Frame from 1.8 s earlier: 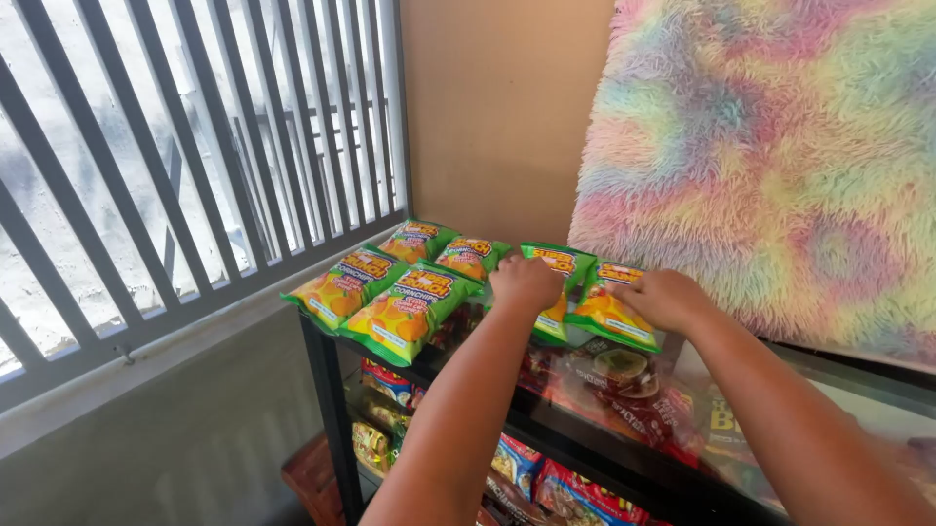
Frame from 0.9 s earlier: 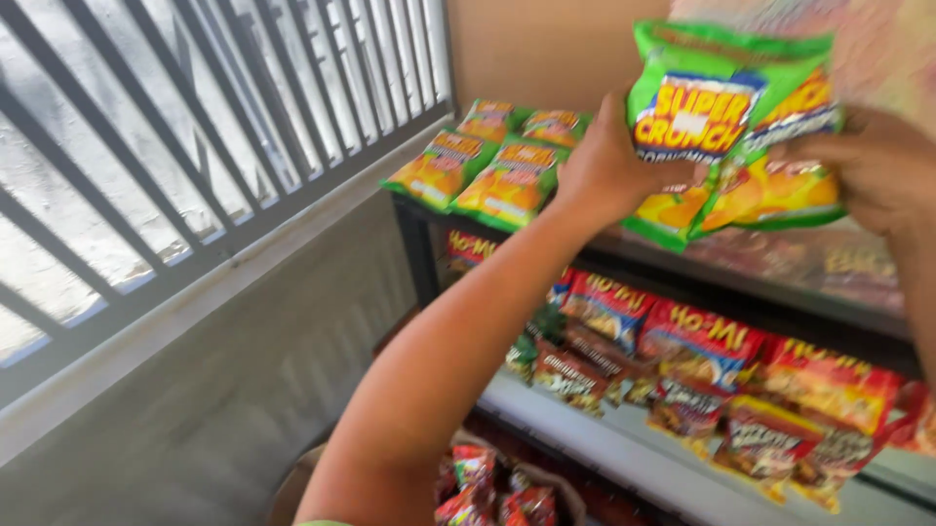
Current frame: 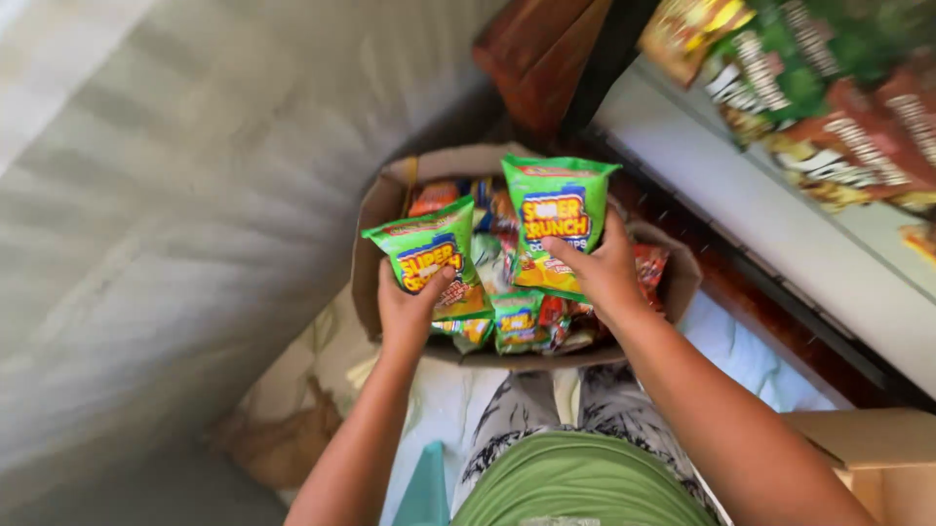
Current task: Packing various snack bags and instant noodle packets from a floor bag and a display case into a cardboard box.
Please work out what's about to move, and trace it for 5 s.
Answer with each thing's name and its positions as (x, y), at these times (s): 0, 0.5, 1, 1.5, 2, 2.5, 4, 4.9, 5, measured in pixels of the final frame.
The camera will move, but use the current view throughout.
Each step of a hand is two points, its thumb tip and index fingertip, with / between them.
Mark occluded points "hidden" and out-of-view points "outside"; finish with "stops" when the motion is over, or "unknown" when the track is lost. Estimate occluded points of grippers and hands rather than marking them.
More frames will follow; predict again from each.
green Super Crunch corn chips bag: (433, 267) (456, 279) (467, 260) stops
green Super Crunch corn chips bag: (556, 226) (554, 272) (521, 250) stops
green Super Crunch corn chips bag: outside outside outside outside outside outside (504, 318) hidden hidden
green Super Crunch corn chips bag: outside outside outside outside outside outside (565, 321) hidden hidden
left hand: (452, 272)/(422, 251) (465, 277)/(444, 278) (517, 268)/(516, 262) (590, 135)/(591, 131) unknown
right hand: (543, 242)/(569, 201) (544, 274)/(561, 257) (526, 271)/(525, 264) (598, 136)/(593, 130) unknown

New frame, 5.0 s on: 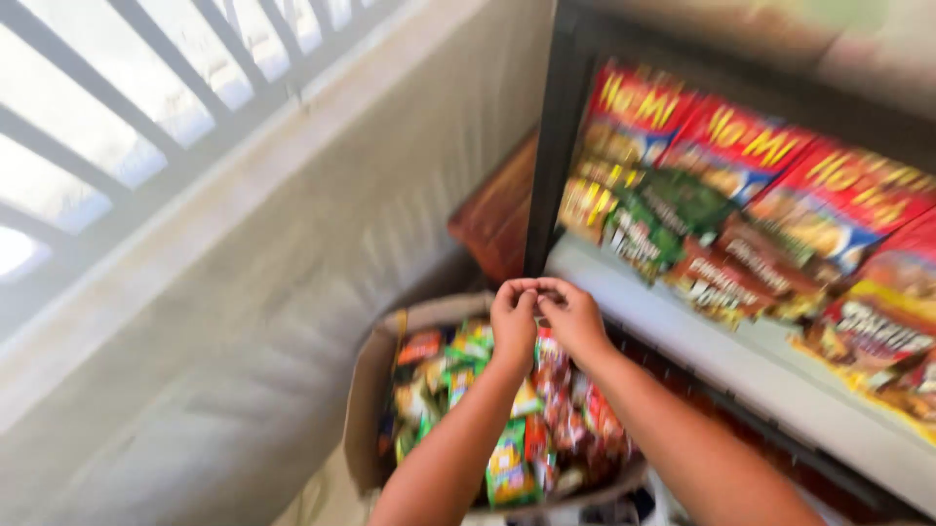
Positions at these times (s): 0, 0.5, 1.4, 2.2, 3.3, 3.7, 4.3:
green Super Crunch corn chips bag: outside outside outside outside (480, 333) (494, 399) (509, 355)
green Super Crunch corn chips bag: outside outside outside outside (541, 348) (539, 413) (548, 376)
left hand: (533, 289)/(537, 286) outside outside outside (494, 358)/(470, 331) (503, 411)/(500, 404) (512, 380)/(485, 358)
right hand: (540, 299)/(533, 287) outside outside outside (543, 396)/(577, 325) (531, 444)/(568, 400) (545, 417)/(567, 384)

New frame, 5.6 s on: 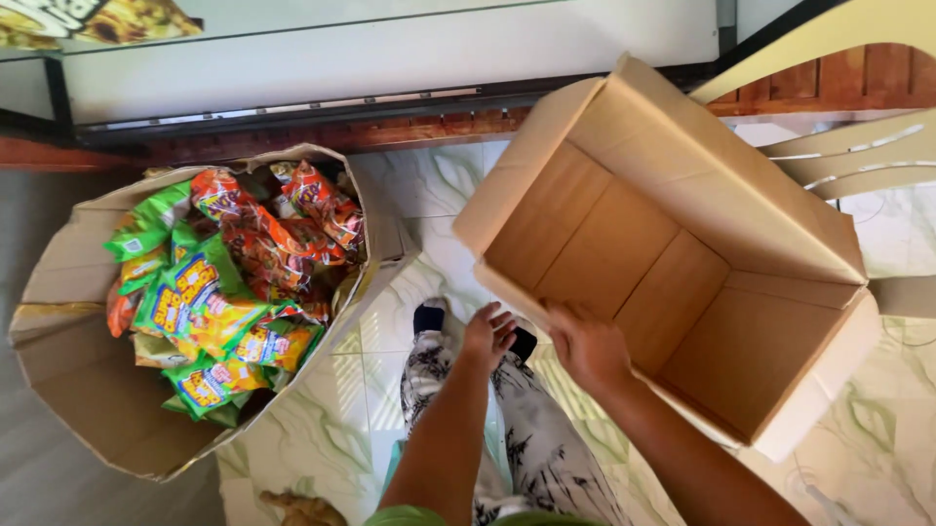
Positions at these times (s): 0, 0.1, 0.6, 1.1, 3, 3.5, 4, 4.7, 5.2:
rectangular open cardboard box: (673, 270) (657, 270) (656, 264) (615, 270) (555, 279) (530, 251) (595, 236) stops
left hand: (488, 306)/(497, 305) (503, 305)/(513, 307) (512, 306)/(521, 310) (484, 324)/(489, 330) unknown
right hand: (552, 327)/(548, 303) (540, 331)/(538, 307) (519, 319)/(520, 296) (479, 331)/(479, 299) (464, 412)/(436, 349) (478, 407)/(455, 361) unknown

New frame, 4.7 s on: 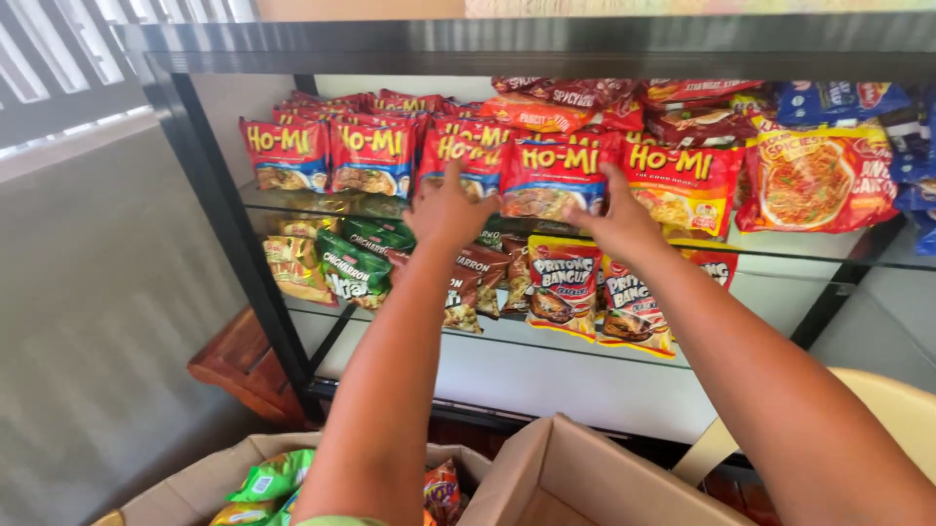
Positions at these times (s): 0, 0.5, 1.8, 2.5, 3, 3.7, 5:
red and blue Ho-Mi noodle packet: (465, 158) (473, 167) outside outside outside (622, 512) hidden
red and blue Ho-Mi noodle packet: (557, 175) (558, 191) outside outside outside (643, 523) (587, 493)
left hand: (502, 198)/(455, 159) (493, 196)/(452, 180) outside outside outside outside/(619, 504) outside/(626, 524)
right hand: (569, 216)/(609, 164) (570, 213)/(595, 176) outside outside outside outside/(646, 509) outside/(641, 514)

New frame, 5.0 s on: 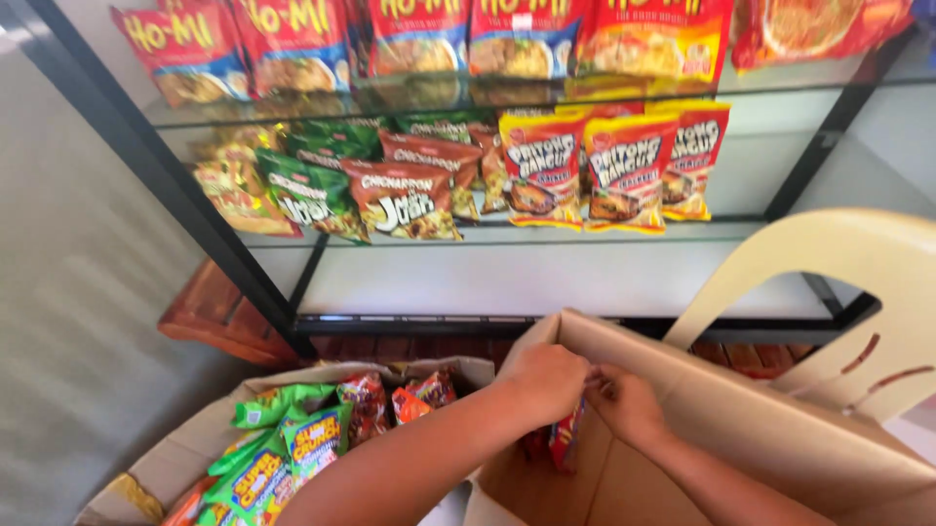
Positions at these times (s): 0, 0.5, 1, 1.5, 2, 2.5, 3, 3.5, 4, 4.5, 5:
maroon spicy beef noodle packet: hidden outside outside outside outside (583, 273) (633, 430) (620, 447) (616, 507) (666, 472) (590, 410)
maroon spicy beef noodle packet: hidden hidden hidden hidden outside (562, 369) (657, 499) (650, 509) outside outside (596, 462)
orange pancit canton packet: hidden outside outside outside (453, 69) (482, 265) (587, 443) (580, 451) (575, 457) (588, 486) (551, 493)
left hand: (569, 387)/(565, 386) (463, 63)/(473, 18) outside outside outside (543, 359)/(566, 372) (567, 431)/(617, 394) (587, 409)/(599, 393) (607, 434)/(612, 424) (574, 465)/(600, 462) (562, 477)/(562, 482)
right hand: (589, 390)/(589, 378) (528, 109)/(530, 82) (494, 8)/outside (510, 26)/outside (563, 12)/outside (713, 285)/(610, 255) (674, 461)/(654, 437) (639, 469)/(631, 454) outside/(629, 525) (686, 492)/(676, 492) (582, 424)/(607, 410)

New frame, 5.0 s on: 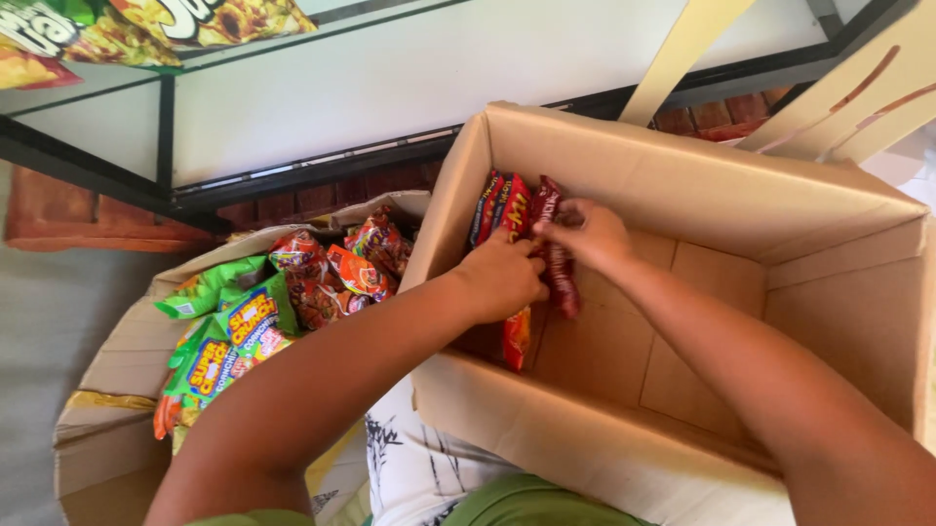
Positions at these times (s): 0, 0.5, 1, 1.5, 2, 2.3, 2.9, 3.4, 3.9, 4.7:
maroon spicy beef noodle packet: (562, 278) (567, 286) (594, 248) (567, 230) (590, 211) stops
orange pancit canton packet: (516, 321) (528, 322) (543, 325) (555, 328) (699, 302) (774, 303) (743, 320) stops
red and blue Ho-Mi noodle packet: outside outside outside outside outside outside outside outside outside (485, 184)
red and yellow Ho-Mi noodle packet: hidden hidden hidden hidden hidden hidden hidden hidden outside (583, 166)
left hand: (526, 297)/(527, 300) (528, 291)/(538, 295) (528, 292)/(544, 286) (537, 295)/(539, 292) (709, 265)/(727, 273) (789, 297)/(813, 287) (657, 143)/(674, 129) outside outside (474, 164)/(468, 122)
right hand: (541, 232)/(567, 209) (559, 284)/(575, 232) (588, 242)/(598, 221) (568, 245)/(589, 207) (744, 333)/(761, 320) (726, 351)/(726, 339) (649, 254)/(620, 228) outside outside (604, 151)/(627, 98)

